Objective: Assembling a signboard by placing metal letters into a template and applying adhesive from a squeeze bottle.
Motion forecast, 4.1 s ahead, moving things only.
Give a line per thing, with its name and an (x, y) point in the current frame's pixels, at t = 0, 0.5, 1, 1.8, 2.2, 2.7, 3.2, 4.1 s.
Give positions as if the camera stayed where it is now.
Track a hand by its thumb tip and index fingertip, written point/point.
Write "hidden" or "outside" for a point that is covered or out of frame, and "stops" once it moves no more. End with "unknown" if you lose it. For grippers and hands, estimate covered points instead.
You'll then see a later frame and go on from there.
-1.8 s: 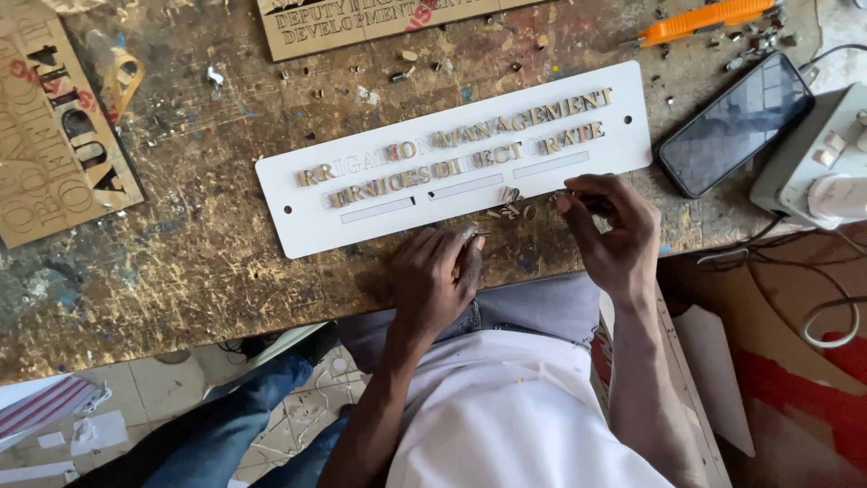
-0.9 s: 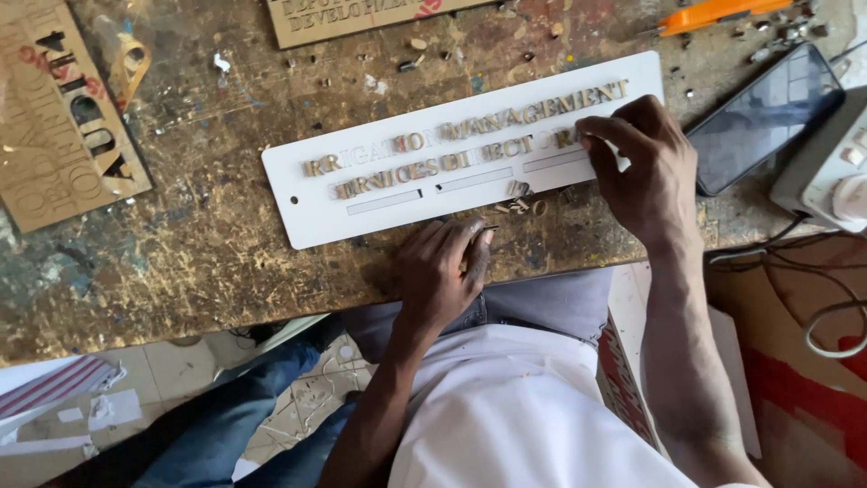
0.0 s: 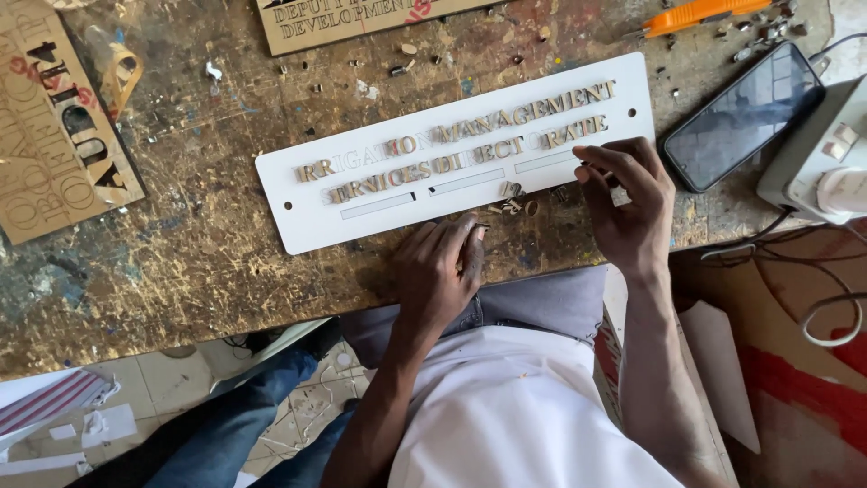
small dark metal letter piece: (580, 160) (579, 168) (573, 160) (566, 139) (573, 129) (582, 123) (538, 128) (515, 145)
left hand: (482, 228)/(478, 217) (485, 222)/(474, 212) (476, 184)/(475, 174) (501, 115)/(498, 112) (496, 119)/(494, 113) (493, 128)/(488, 114) (532, 143)/(530, 117) (510, 156)/(513, 133)
right hand: (583, 165)/(574, 147) (576, 176)/(572, 157) (578, 167)/(569, 147) (566, 138)/(584, 107) (576, 130)/(588, 109) (580, 128)/(588, 107) (543, 133)/(544, 114) (525, 154)/(519, 137)

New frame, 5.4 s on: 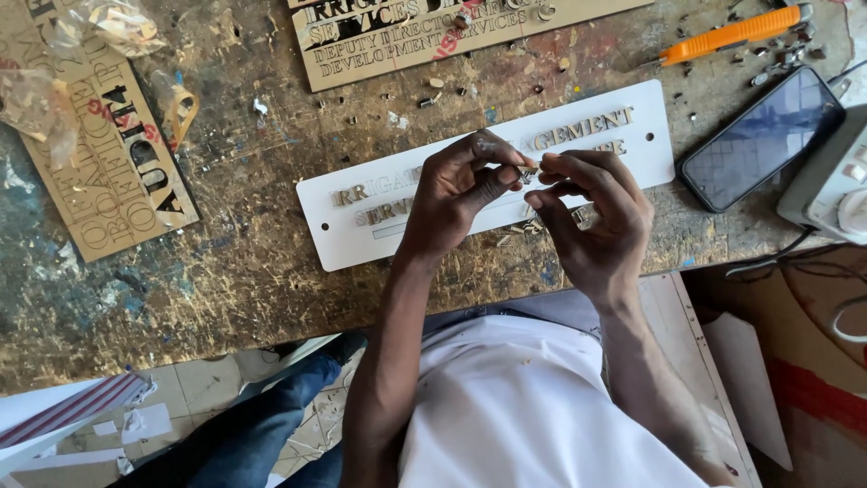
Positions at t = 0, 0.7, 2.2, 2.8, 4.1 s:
small dark metal letter piece: (531, 172) (558, 163) (560, 143) hidden hidden
left hand: (519, 171)/(524, 160) (495, 163)/(499, 153) (493, 132)/(507, 134) (492, 138)/(502, 132) (531, 256)/(540, 242)
right hand: (531, 188)/(546, 158) (554, 171)/(565, 158) (554, 151)/(561, 137) (548, 29)/outside (591, 229)/(583, 212)

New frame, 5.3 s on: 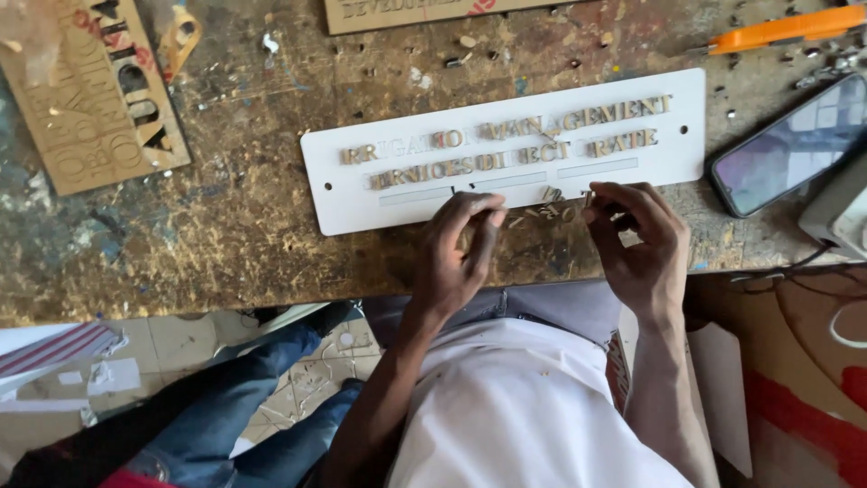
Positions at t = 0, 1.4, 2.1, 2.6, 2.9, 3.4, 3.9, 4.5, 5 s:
small metal letter R: (589, 198) (540, 216) (556, 197) (542, 113) (558, 99) (586, 46) (542, 66) (563, 74) (562, 82)
left hand: (499, 216)/(506, 203) (532, 226)/(530, 210) (544, 228)/(544, 194) (507, 187)/(481, 101) (460, 105)/outside (427, 36)/outside (418, 74)/outside (437, 77)/outside (438, 84)/outside
right hand: (591, 208)/(591, 185) (543, 221)/(539, 204) (563, 206)/(554, 183) (540, 127)/(538, 99) (548, 121)/(572, 43) (578, 69)/outside (540, 89)/(568, 10) (557, 97)/(582, 28) (556, 105)/(578, 41)

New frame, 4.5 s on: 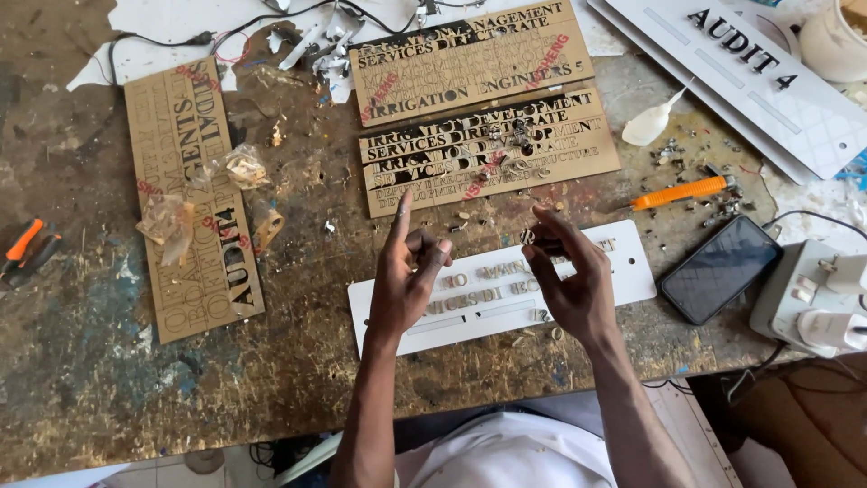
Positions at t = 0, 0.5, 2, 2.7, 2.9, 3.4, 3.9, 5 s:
small metal letter R: (528, 237) (529, 241) (566, 274) (506, 291) stops
left hand: (447, 245)/(406, 190) (448, 248)/(412, 194) (473, 301)/(469, 250) (435, 319)/(440, 299) (437, 319)/(443, 299) (459, 326)/(468, 310) (501, 346)/(509, 334) (498, 334)/(504, 325)
right hand: (529, 249)/(535, 211) (529, 254)/(535, 217) (565, 281)/(557, 266) (515, 294)/(505, 292) (514, 296)/(507, 295) (537, 299)/(529, 281) (514, 293)/(507, 290) (515, 292)/(508, 291)

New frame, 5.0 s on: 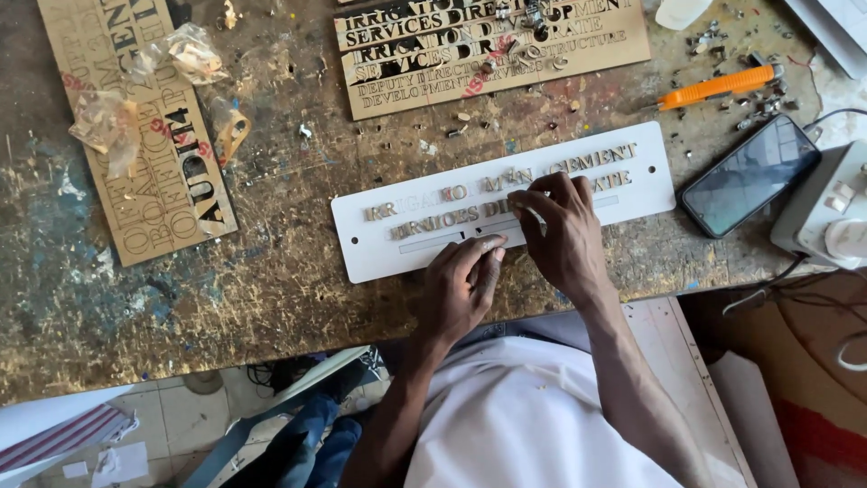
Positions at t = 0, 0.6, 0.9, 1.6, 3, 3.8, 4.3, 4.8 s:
small metal letter S: (550, 229) (550, 229) (550, 229) (550, 229) (556, 227) (460, 243) (420, 251) (393, 250)
left hand: (502, 249)/(509, 240) (514, 268)/(509, 252) (516, 267)/(514, 252) (521, 277)/(525, 260) (505, 261)/(515, 253) (440, 255)/(450, 261) (414, 258)/(421, 248) (385, 248)/(390, 241)
right hand: (520, 206)/(512, 205) (562, 233)/(557, 227) (548, 260)/(540, 252) (531, 276)/(530, 271) (553, 232)/(551, 220) (460, 252)/(462, 234) (425, 255)/(427, 253) (404, 251)/(392, 245)

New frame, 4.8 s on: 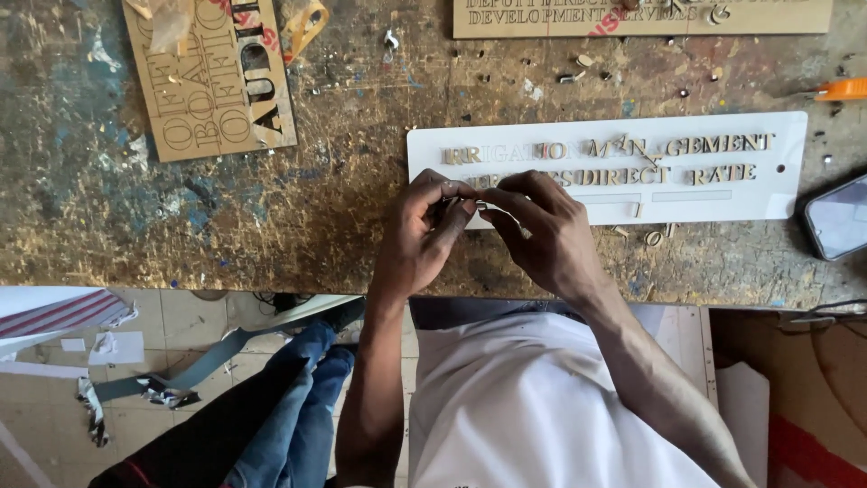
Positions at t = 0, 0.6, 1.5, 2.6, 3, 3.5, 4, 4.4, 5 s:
small metal letter S: (481, 205) (453, 190) (457, 196) (469, 205) (480, 182) (460, 181) stops
left hand: (473, 201)/(479, 193) (456, 190)/(457, 179) (454, 208)/(457, 195) (466, 205)/(468, 208) (453, 182)/(458, 178) (452, 196)/(457, 181) (453, 193)/(458, 182) (456, 193)/(460, 183) (455, 196)/(449, 177)
right hand: (489, 207)/(481, 198) (468, 188)/(473, 179) (468, 199)/(471, 189) (485, 213)/(468, 204) (485, 187)/(485, 174) (469, 186)/(468, 177) (474, 191)/(469, 178) (474, 191)/(470, 179) (503, 180)/(493, 176)

